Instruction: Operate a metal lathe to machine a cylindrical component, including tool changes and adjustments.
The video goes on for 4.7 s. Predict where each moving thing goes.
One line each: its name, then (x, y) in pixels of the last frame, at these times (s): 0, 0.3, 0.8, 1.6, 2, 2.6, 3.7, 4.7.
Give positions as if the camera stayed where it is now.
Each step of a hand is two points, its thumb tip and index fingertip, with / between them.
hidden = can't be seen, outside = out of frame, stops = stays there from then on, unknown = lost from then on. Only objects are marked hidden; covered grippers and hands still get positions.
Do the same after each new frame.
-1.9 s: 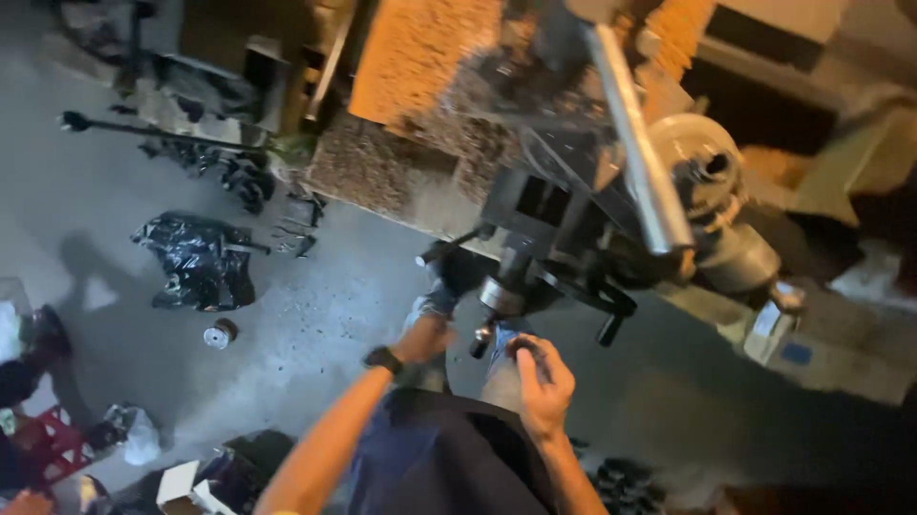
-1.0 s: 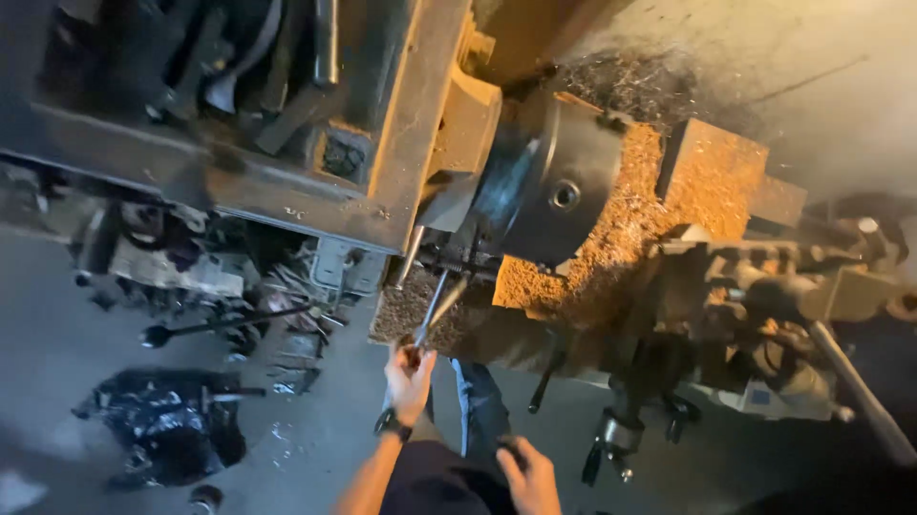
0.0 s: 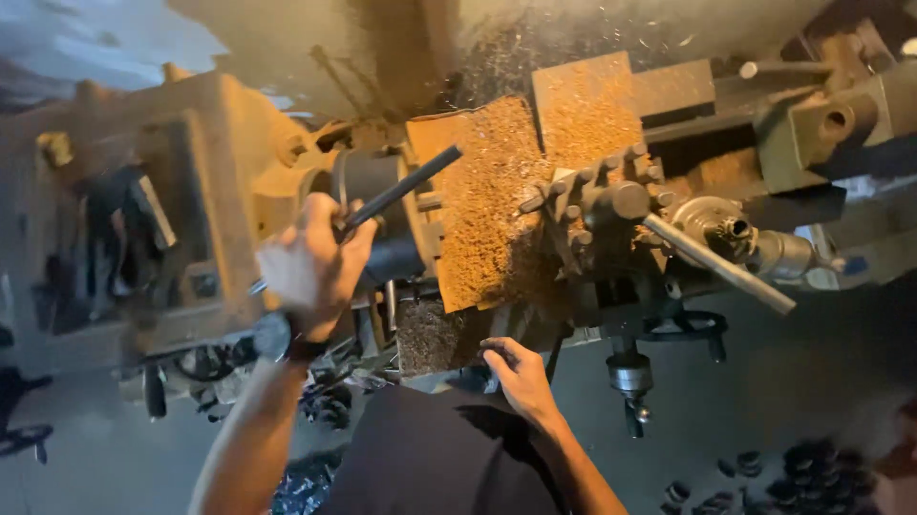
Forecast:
T-handle chuck key: (348, 220) (335, 131) (343, 168) (355, 221) (346, 233) (351, 235) (362, 223) (337, 231)
round steel lathe chuck: (380, 215) (380, 215) (375, 223) (368, 236) (368, 223) (363, 239) (374, 216) (386, 226)
left hand: (375, 206)/(340, 211) (346, 116)/(322, 118) (382, 251)/(361, 190) (394, 209)/(385, 196) (391, 218)/(377, 201) (392, 227)/(373, 205) (400, 212)/(380, 192) (396, 218)/(379, 193)
right hand: (488, 349)/(482, 341) (444, 226)/(441, 209) (259, 164)/(277, 187) (435, 169)/(425, 142) (367, 192)/(344, 170) (375, 254)/(383, 200) (371, 262)/(368, 252) (281, 297)/(276, 275)

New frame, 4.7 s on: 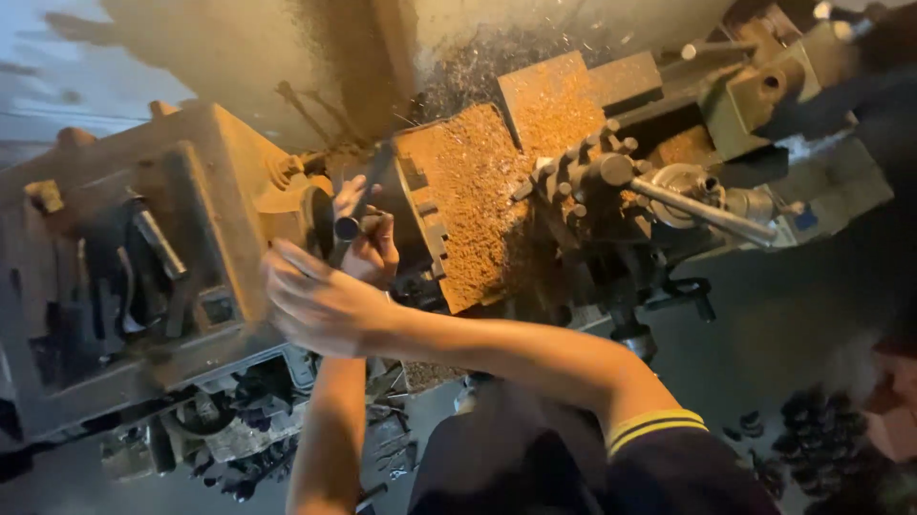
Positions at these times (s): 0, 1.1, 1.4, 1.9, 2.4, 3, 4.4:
T-handle chuck key: (347, 229) hidden hidden hidden hidden (357, 235) (373, 214)
round metal drum with shaft: (685, 193) (685, 193) (685, 193) (685, 193) (704, 190) (621, 339) (478, 226)
black carriage handwheel: (678, 293) (648, 300) (629, 310) (675, 284) (698, 281) stops
lathe carriage with tool post: (595, 179) (473, 178) (447, 194) (547, 170) (634, 166) stops
left hand: (393, 219)/(374, 198) (700, 363)/(689, 340) (751, 335)/(748, 318) (761, 234)/(777, 213) (731, 185)/(711, 192) (616, 357)/(605, 341) (379, 298)/(366, 266)
right hand: (293, 309)/(285, 289) (686, 311)/(687, 314) (619, 347)/(627, 340) (705, 334)/(699, 339) (765, 341)/(753, 340) (683, 350)/(619, 305) (514, 212)/(480, 207)

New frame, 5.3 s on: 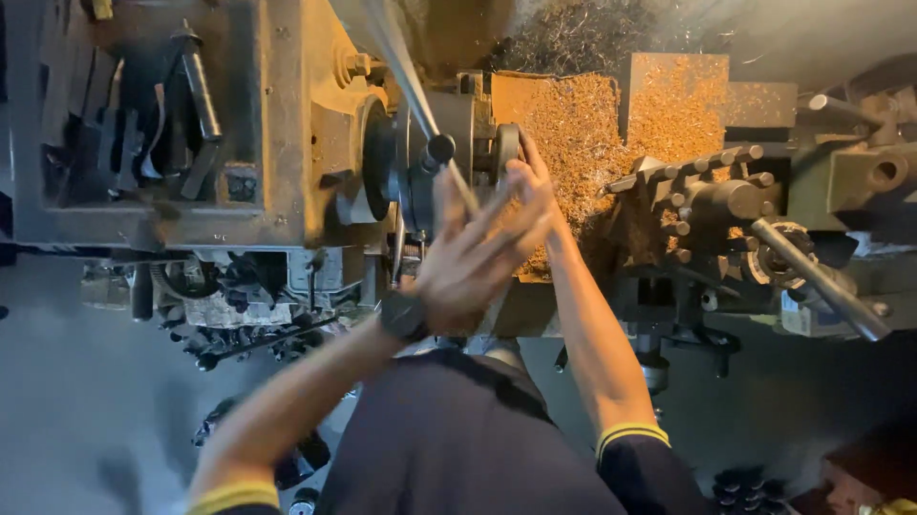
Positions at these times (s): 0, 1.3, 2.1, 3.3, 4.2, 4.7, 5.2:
T-handle chuck key: (440, 149) (358, 180) (407, 142) (417, 150) (424, 140) (479, 254) (553, 322)
small lathe switch lever: (314, 275) (314, 275) (314, 275) (314, 275) (308, 291) (305, 301) (301, 276)
left hand: (509, 241)/(534, 210) (591, 100)/(585, 59) (368, 269)/(378, 242) (352, 231)/(381, 215) (376, 206)/(369, 182) (315, 295)/(304, 280) (327, 271)/(312, 284)
right hand: (514, 162)/(516, 130) (501, 161)/(502, 145) (511, 157)/(516, 121) (513, 161)/(515, 126) (435, 127)/(474, 112) (479, 270)/(487, 259) (539, 326)/(539, 319)

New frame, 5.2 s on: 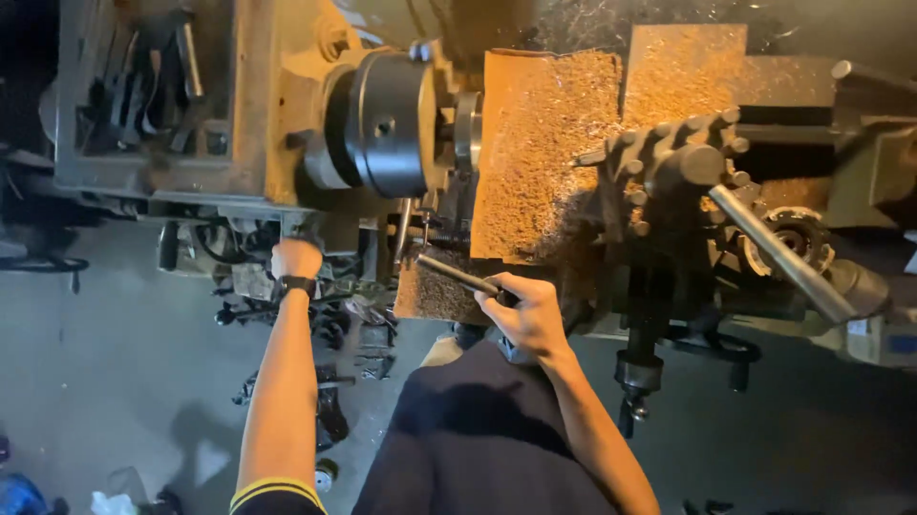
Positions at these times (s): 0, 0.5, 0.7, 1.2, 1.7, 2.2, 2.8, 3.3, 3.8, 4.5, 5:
T-handle chuck key: (480, 283) (499, 275) (494, 274) (488, 284) (490, 308) (370, 275) (340, 20) (368, 3) (373, 10) (383, 281) (423, 213)
left hand: (321, 238)/(309, 251) (309, 253)/(301, 239) (299, 261)/(281, 238) (422, 304)/(421, 293) (489, 339)/(480, 292) (385, 285)/(382, 277) (357, 12)/(338, 28) (349, 45)/(337, 49) outside/(351, 5) (414, 282)/(410, 277) (444, 234)/(437, 239)
right hand: (483, 293)/(485, 288) (497, 289)/(497, 282) (492, 288)/(494, 284) (492, 296)/(493, 289) (487, 324)/(478, 303) (521, 266)/(518, 259) outside outside outside (480, 330)/(473, 333) (471, 340)/(469, 341)

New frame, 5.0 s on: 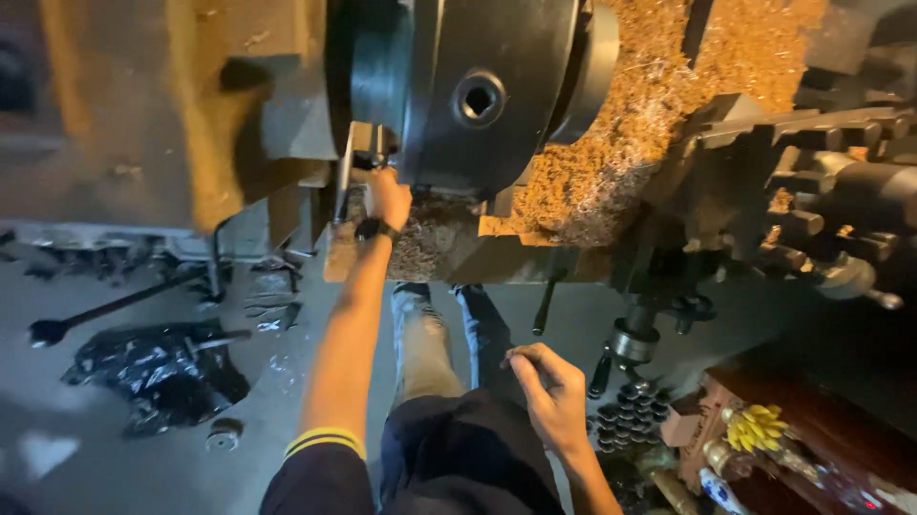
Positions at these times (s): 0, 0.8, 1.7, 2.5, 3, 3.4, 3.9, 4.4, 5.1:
black carriage handwheel: (685, 308) (685, 308) (632, 287) (611, 308) (615, 293) (597, 286) (614, 293) stops
cross-slide crank with silver dial: (630, 349) (630, 349) (628, 348) (591, 356) (606, 357) (603, 361) (565, 340) (612, 360) (613, 357)
lathe carriage with tool post: (845, 193) (845, 193) (616, 97) (579, 112) (588, 112) (557, 93) (601, 101) (595, 105) (568, 146)
left hand: (404, 179)/(391, 184) (213, 200)/(196, 218) (611, 366)/(591, 350) (609, 392)/(600, 396) (602, 399)/(574, 376) (608, 405)/(585, 390) (538, 352)/(529, 350) (580, 390)/(558, 384) (593, 351)/(579, 346)
right hand: (513, 363)/(506, 361) (620, 384)/(613, 377) (594, 301)/(591, 302) (617, 325)/(608, 328) (590, 317)/(587, 323) (584, 300)/(583, 298) (628, 334)/(627, 339) (659, 303)/(648, 308) (645, 291)/(646, 292)

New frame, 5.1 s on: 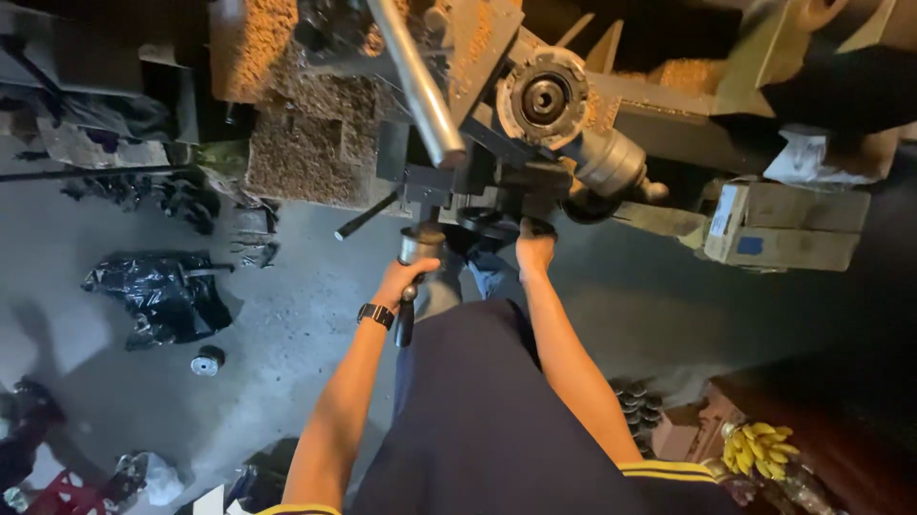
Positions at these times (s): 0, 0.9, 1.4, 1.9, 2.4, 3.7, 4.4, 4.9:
lathe carriage with tool post: (380, 29) (380, 53) (379, 56) (354, 44) (349, 43) outside outside outside
left hand: (437, 265)/(434, 263) (446, 262)/(421, 258) (445, 258)/(392, 259) (436, 298)/(412, 259) (440, 298)/(417, 272) (442, 283)/(399, 278) stops
right hand: (524, 218)/(538, 226) (532, 233)/(550, 233) (538, 234)/(551, 231) (535, 230)/(548, 231) (533, 230)/(540, 231) (541, 233)/(547, 229) (544, 225)/(541, 225) (542, 222)/(540, 227)

